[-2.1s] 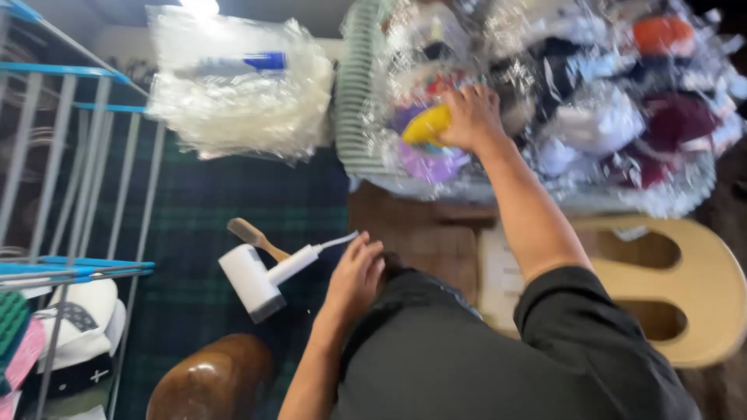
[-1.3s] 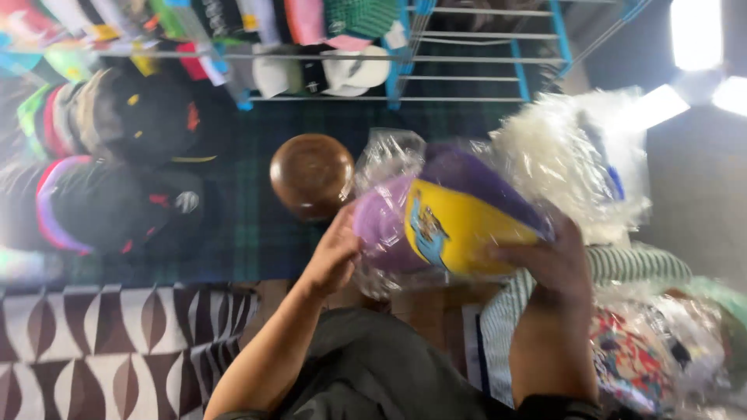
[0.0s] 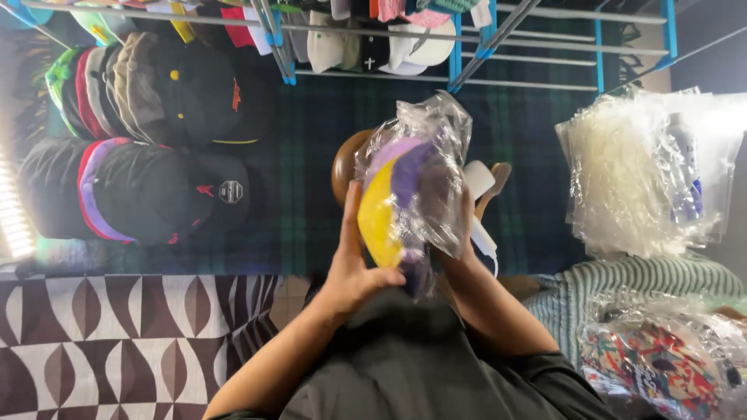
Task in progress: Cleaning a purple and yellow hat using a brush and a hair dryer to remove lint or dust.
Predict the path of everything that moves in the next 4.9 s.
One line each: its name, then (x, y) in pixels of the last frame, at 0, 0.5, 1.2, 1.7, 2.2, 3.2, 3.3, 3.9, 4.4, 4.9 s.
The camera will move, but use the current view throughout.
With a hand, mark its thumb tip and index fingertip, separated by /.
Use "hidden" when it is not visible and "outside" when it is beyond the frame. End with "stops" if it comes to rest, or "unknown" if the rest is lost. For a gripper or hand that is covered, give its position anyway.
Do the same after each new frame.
purple and yellow cap: (397, 208) (334, 210) (334, 210) (370, 215) (399, 210) (353, 272) (332, 261) (355, 215) (380, 174) (384, 188)
clear plastic bag: (414, 187) (368, 189) (371, 201) (384, 206) (373, 205) (217, 136) (223, 136) (230, 138) (270, 133) (331, 133)
left hand: (419, 285)/(358, 181) (299, 200)/(311, 186) (304, 212)/(325, 190) (297, 219)/(331, 191) (278, 201)/(284, 177) (126, 171)/(121, 152) (127, 166)/(122, 150) (119, 183)/(114, 165) (169, 167)/(164, 140) (222, 172)/(222, 152)
right hand: (474, 167)/(439, 159) (503, 153)/(502, 158) (528, 196)/(483, 188) (422, 195)/(416, 188) (441, 189)/(448, 173) (422, 282)/(414, 281) (391, 282)/(398, 283) (427, 252)/(415, 266) (384, 232)/(365, 218) (381, 246)/(371, 217)

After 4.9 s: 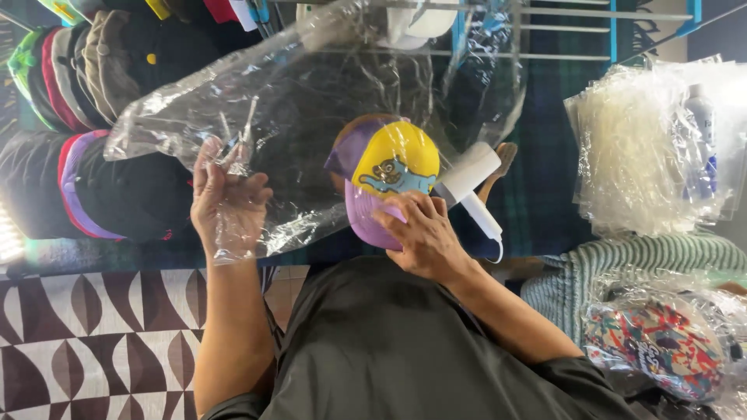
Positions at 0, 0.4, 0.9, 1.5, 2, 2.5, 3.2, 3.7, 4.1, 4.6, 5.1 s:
purple and yellow cap: (385, 177) (379, 201) (378, 217) stops
clear plastic bag: (327, 123) (344, 120) (406, 124) (393, 159) (403, 164) (388, 33) (371, 85) (375, 84) (371, 77) stops
left hand: (211, 172)/(210, 150) (228, 167)/(225, 143) (305, 210)/(305, 177) (296, 164)/(247, 114) (323, 207)/(317, 170) (323, 19)/outside (343, 75)/(330, 64) (340, 61)/(340, 57) (355, 78)/(340, 54) (343, 70)/(333, 45) (342, 221)/(337, 190)
right hand: (385, 242)/(375, 214) (374, 264)/(367, 257) (439, 173)/(427, 157) (479, 169)/(530, 104) (493, 178)/(496, 171) (449, 25)/(477, 1) (397, 70)/(414, 76) (406, 62)/(405, 57) (400, 67)/(408, 53) (419, 77)/(421, 54) (404, 209)/(421, 180)

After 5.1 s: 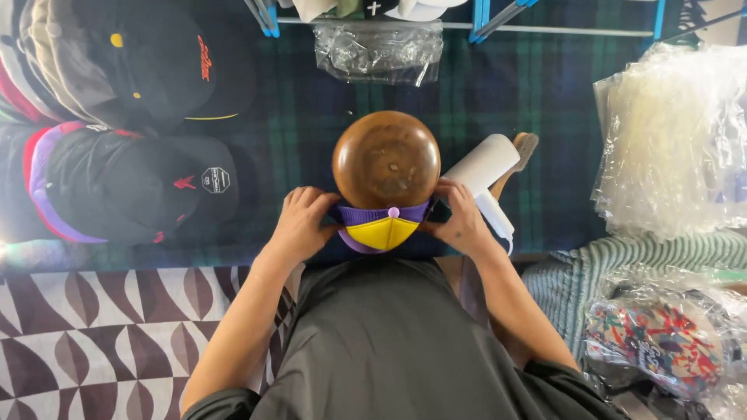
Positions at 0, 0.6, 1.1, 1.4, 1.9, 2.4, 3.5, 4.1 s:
purple and yellow cap: (382, 226) (394, 279) (393, 246) (389, 185) (386, 188) (389, 192) (388, 191) (382, 189)
left hand: (343, 232)/(338, 198) (336, 253)/(344, 259) (340, 219)/(345, 188) (343, 121)/(346, 118) (333, 142)/(339, 141) (347, 127)/(356, 126) (339, 170)/(335, 143) (330, 161)/(336, 139)
right hand: (412, 224)/(431, 194) (412, 277)/(397, 253) (428, 211)/(424, 179) (415, 109)/(416, 109) (439, 129)/(422, 130) (435, 144)/(419, 141) (456, 182)/(463, 155) (418, 162)/(412, 135)

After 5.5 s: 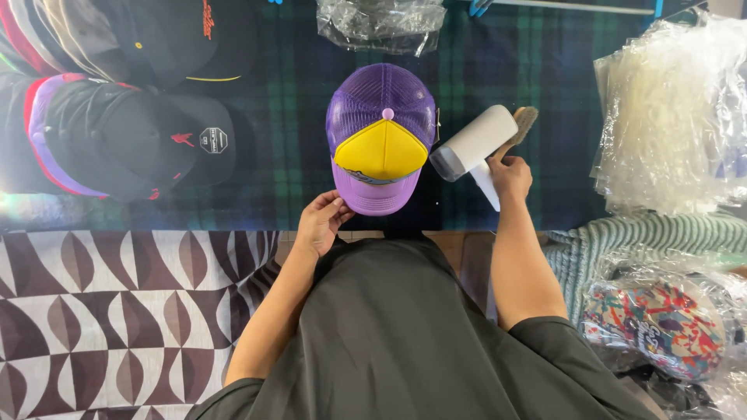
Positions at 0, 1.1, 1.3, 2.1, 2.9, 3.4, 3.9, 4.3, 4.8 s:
wooden brush: (514, 134) (379, 128) (309, 132) (364, 124) (314, 149) (347, 53) (307, 172) (323, 160) (312, 148)
left hand: (341, 198)/(341, 192) (365, 166)/(366, 133) (307, 153)/(301, 135) (347, 163)/(355, 135) (319, 182)/(305, 154) (326, 61)/(339, 58) (308, 203)/(297, 181) (328, 196)/(314, 172) (339, 179)/(322, 165)
right hand: (488, 157)/(505, 159) (426, 139)/(430, 137) (426, 131)/(428, 128) (402, 133)/(408, 117) (407, 132)/(413, 116) (415, 129)/(415, 116) (416, 128)/(416, 117) (415, 129)/(416, 118) (340, 203)/(338, 168)

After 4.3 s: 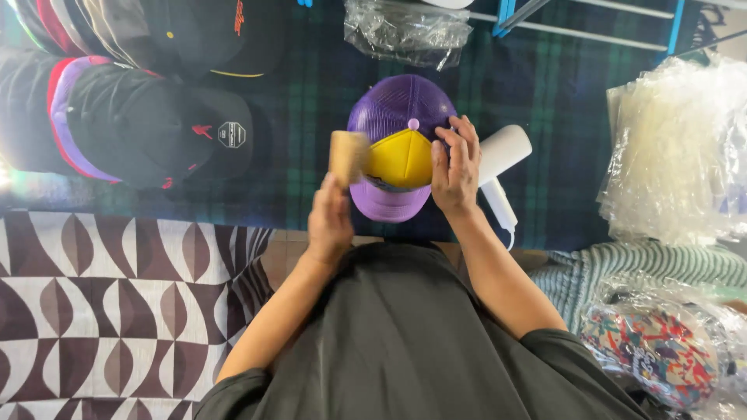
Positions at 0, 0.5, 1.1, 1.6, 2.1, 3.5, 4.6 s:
wooden brush: (344, 165) (341, 153) (390, 127) (413, 103) (456, 99) stops
left hand: (343, 200)/(332, 175) (360, 185)/(344, 170) (370, 177)/(359, 149) (370, 189)/(366, 152) (380, 174)/(365, 142) stops
right hand: (437, 142)/(439, 132) (360, 208)/(360, 174) (422, 162)/(415, 131) (440, 110)/(430, 101) (478, 111)/(465, 100) (479, 125)/(477, 110) (473, 116)/(468, 110)

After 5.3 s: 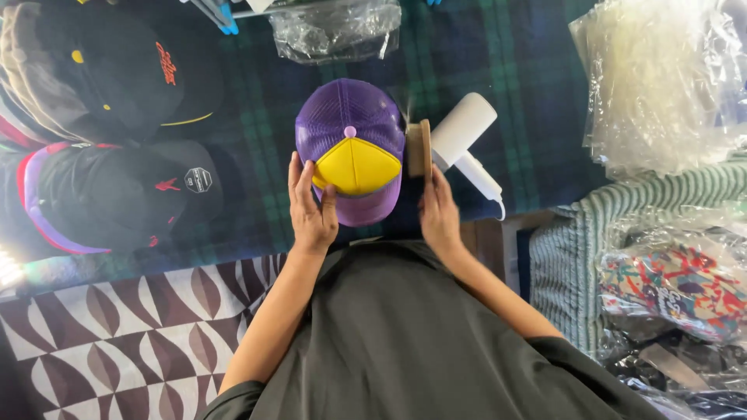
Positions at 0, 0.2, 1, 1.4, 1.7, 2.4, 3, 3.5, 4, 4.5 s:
wooden brush: (423, 157) (436, 164) (387, 175) (401, 125) (381, 68) (361, 59) (361, 60) (335, 68) (320, 112) (366, 111)
left hand: (330, 186)/(310, 161) (333, 186)/(312, 161) (331, 188)/(310, 162) (330, 187)/(310, 161) (329, 189)/(311, 164) (331, 187)/(312, 162) (335, 189)/(313, 162) (334, 188)/(313, 161) (333, 170)/(314, 136) (356, 134)/(345, 99)
right hand: (435, 185)/(437, 163) (449, 198)/(447, 177) (411, 207)/(408, 199) (431, 160)/(430, 147) (410, 82)/(406, 68) (397, 71)/(387, 59) (396, 69)/(391, 67) (372, 68)/(368, 70) (350, 172)/(354, 144) (385, 161)/(383, 149)

